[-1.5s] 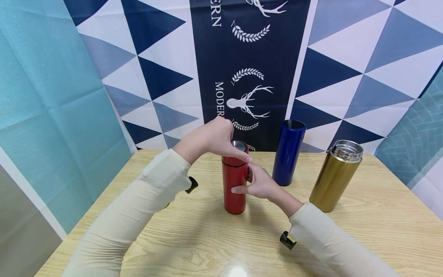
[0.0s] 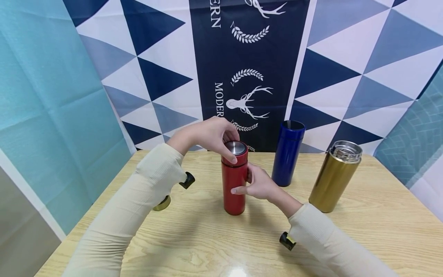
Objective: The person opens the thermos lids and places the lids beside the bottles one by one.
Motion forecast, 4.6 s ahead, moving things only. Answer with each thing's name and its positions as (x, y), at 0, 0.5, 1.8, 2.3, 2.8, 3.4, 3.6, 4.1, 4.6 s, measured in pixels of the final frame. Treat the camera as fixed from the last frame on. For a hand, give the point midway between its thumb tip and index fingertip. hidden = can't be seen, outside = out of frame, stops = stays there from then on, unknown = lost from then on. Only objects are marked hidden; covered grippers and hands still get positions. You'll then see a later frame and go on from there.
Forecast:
red thermos bottle: (235, 189) (235, 188) (235, 187) (235, 187) (235, 185) (250, 183) (262, 181) (287, 178) (290, 178)
red thermos lid: (235, 152) (235, 152) (236, 151) (236, 150) (225, 137) (193, 146) (187, 153) (182, 165) (182, 172)
left hand: (244, 152) (244, 153) (243, 151) (244, 149) (233, 135) (203, 146) (197, 153) (192, 167) (191, 174)
right hand: (239, 179) (239, 179) (240, 179) (240, 178) (241, 178) (256, 178) (268, 176) (294, 170) (297, 171)

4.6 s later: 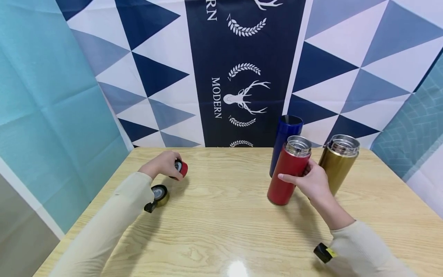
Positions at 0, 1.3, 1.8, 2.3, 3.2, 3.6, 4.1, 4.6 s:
red thermos bottle: (288, 173) (296, 171) (302, 171) (283, 172) stops
red thermos lid: (179, 169) (180, 180) (182, 179) (174, 180) stops
blue thermos bottle: (281, 144) (281, 144) (281, 144) (281, 144) (278, 151) (275, 150) (272, 149) (263, 149)
blue thermos lid with black top: (291, 124) (291, 124) (291, 124) (291, 124) (291, 124) (291, 123) (290, 123) (278, 121)
left hand: (189, 170) (188, 183) (188, 183) (188, 177) (195, 178) (198, 179) (198, 178) (202, 177)
right hand: (294, 166) (304, 165) (309, 156) (306, 133) (290, 119) (288, 121) (288, 122) (276, 118)

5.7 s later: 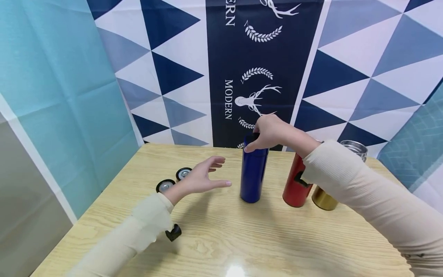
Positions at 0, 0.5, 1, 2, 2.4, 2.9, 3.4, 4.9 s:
blue thermos bottle: (253, 173) (243, 180) (237, 183) (233, 186) stops
blue thermos lid with black top: (255, 143) (243, 148) (238, 152) stops
left hand: (234, 170) (246, 168) (245, 171) stops
right hand: (257, 142) (248, 151) (241, 154) (238, 151) stops

